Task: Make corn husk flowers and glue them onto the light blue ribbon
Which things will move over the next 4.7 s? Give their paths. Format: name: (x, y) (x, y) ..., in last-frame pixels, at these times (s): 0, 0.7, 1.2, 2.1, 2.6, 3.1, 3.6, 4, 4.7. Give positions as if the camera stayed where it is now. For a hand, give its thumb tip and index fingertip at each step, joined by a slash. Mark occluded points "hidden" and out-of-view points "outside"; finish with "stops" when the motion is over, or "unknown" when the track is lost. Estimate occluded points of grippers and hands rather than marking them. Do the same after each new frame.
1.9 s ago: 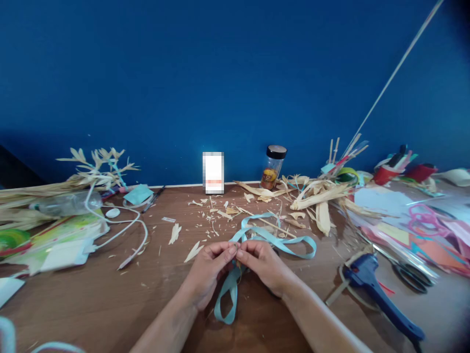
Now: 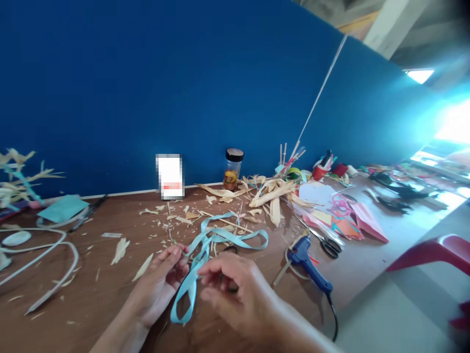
blue hot glue gun: (305, 261) (305, 261) (305, 261) (305, 261) (304, 259) (308, 263) (290, 292) (279, 326) (308, 262)
long corn husk piece: (282, 274) (282, 274) (282, 274) (282, 274) (282, 274) (289, 242) (264, 263) (255, 310) (271, 281)
left hand: (182, 253)/(181, 249) (200, 259)/(199, 261) (188, 265)/(188, 264) (180, 283)/(181, 280) (179, 284)/(182, 281) (180, 283)/(182, 282) (215, 272)/(217, 280) (231, 248)/(233, 251) (219, 271)/(220, 273)
right hand: (205, 293)/(196, 277) (341, 256)/(336, 249) (333, 248)/(331, 249) (260, 289)/(252, 280) (315, 275)/(312, 265) (322, 275)/(320, 265) (315, 303)/(309, 293) (308, 326)/(302, 323) (323, 272)/(321, 264)

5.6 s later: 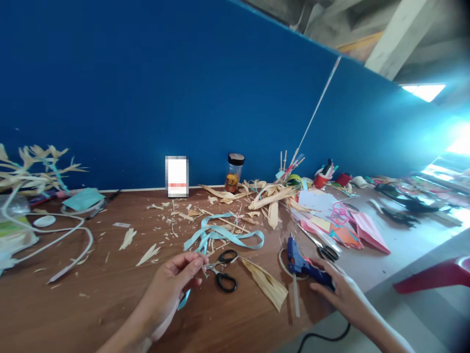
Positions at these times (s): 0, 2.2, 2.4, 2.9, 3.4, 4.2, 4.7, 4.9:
black-handled scissors: (221, 271) (193, 293) (194, 263) (182, 276) (176, 287) (174, 287) (175, 286) (177, 282)
left hand: (204, 260)/(205, 264) (170, 242)/(173, 241) (166, 240)/(169, 240) (160, 240)/(157, 236) (160, 240)/(158, 236) (164, 244)/(161, 238) (173, 245)/(169, 245) (174, 246)/(171, 246)
right hand: (315, 281)/(312, 260) (193, 307)/(191, 280) (185, 273)/(190, 258) (185, 270)/(175, 284) (175, 289)/(168, 295) (170, 291)/(164, 300) (170, 290)/(166, 297) (172, 287)/(168, 293)

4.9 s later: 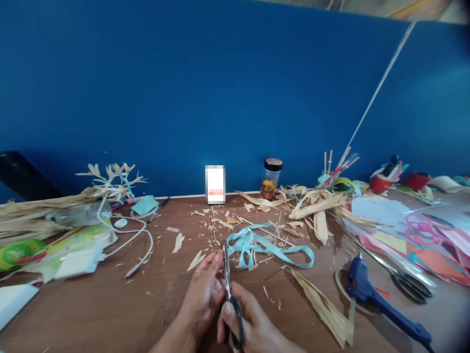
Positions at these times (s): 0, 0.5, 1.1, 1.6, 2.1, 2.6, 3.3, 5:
black-handled scissors: (230, 298) (230, 297) (231, 295) (232, 295) (232, 295) (233, 293) (234, 293) (240, 292)
left hand: (221, 257)/(218, 255) (222, 257)/(220, 255) (224, 257)/(221, 255) (225, 257)/(222, 255) (224, 258)/(223, 256) (227, 258)/(225, 257) (228, 258)/(227, 263) (219, 257)/(218, 253)
right hand: (227, 304)/(220, 307) (227, 301)/(221, 304) (229, 299)/(220, 304) (229, 299)/(221, 304) (228, 299)/(223, 303) (237, 296)/(225, 301) (236, 296)/(225, 302) (230, 299)/(244, 292)

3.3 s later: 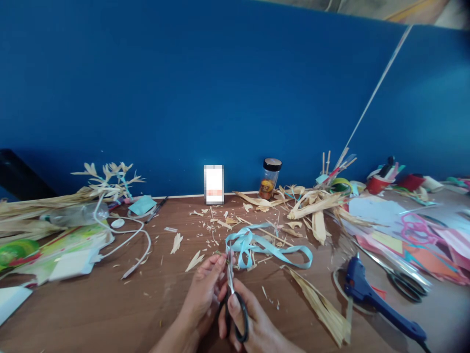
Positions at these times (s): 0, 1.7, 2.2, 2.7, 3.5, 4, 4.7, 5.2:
black-handled scissors: (233, 293) (239, 292) (234, 303) (90, 335) (62, 326) (75, 320) stops
left hand: (227, 259)/(226, 263) (218, 258)/(217, 253) (223, 258)/(223, 260) (224, 256)/(224, 259) (227, 260)/(226, 259) unknown
right hand: (235, 296)/(224, 302) (229, 300)/(243, 292) (241, 335)/(243, 293) (92, 346)/(88, 344) outside/(72, 334) (212, 268)/(204, 258) (237, 260)/(236, 267) (238, 259)/(236, 268)

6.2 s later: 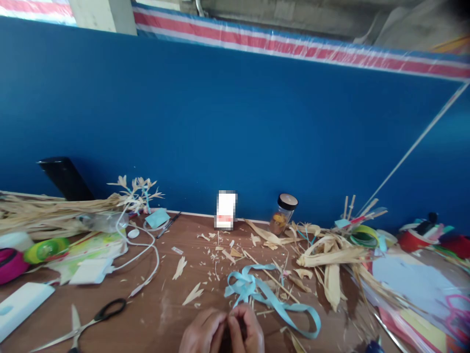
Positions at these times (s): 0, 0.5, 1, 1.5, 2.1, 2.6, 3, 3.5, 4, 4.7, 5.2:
small corn husk petal: (192, 294) (192, 294) (192, 294) (192, 294) (195, 291) (196, 289) (207, 295) (229, 300) (228, 297) (233, 302) (234, 303)
left hand: (223, 324)/(230, 328) (226, 327)/(233, 333) (175, 274)/(177, 272) (175, 272)/(177, 272) (188, 300)/(190, 302) (189, 301)/(189, 298) (202, 301)/(201, 302) (231, 312)/(229, 313) (232, 305)/(233, 307) (231, 310)/(231, 316) (233, 311)/(235, 317)
right hand: (233, 316)/(230, 325) (247, 311)/(243, 315) (240, 316)/(237, 321) (240, 315)/(236, 321) (237, 317)/(235, 321) (236, 316)/(235, 316) (237, 316)/(236, 315) (242, 310)/(241, 311) (240, 309)/(238, 305) (244, 304)/(244, 302) (244, 304)/(244, 296)

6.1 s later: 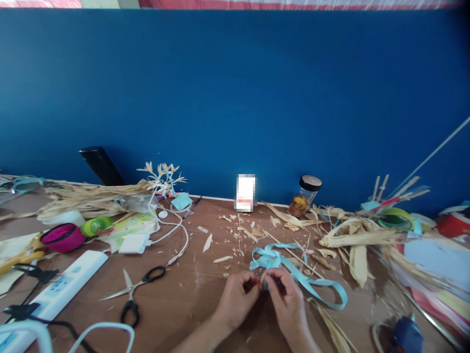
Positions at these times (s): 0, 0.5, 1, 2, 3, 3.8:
small corn husk petal: (263, 278) (264, 277) (263, 277) (264, 275) (233, 251) (228, 256)
left hand: (262, 285)/(264, 290) (263, 285)/(266, 292) (264, 284)/(264, 291) (263, 282)/(263, 282) (232, 256)/(234, 251) (224, 251)/(228, 249)
right hand: (269, 278)/(266, 276) (269, 278)/(267, 276) (270, 276)/(269, 276) (273, 275)/(271, 273) (283, 272)/(281, 269) (260, 290)/(259, 290)

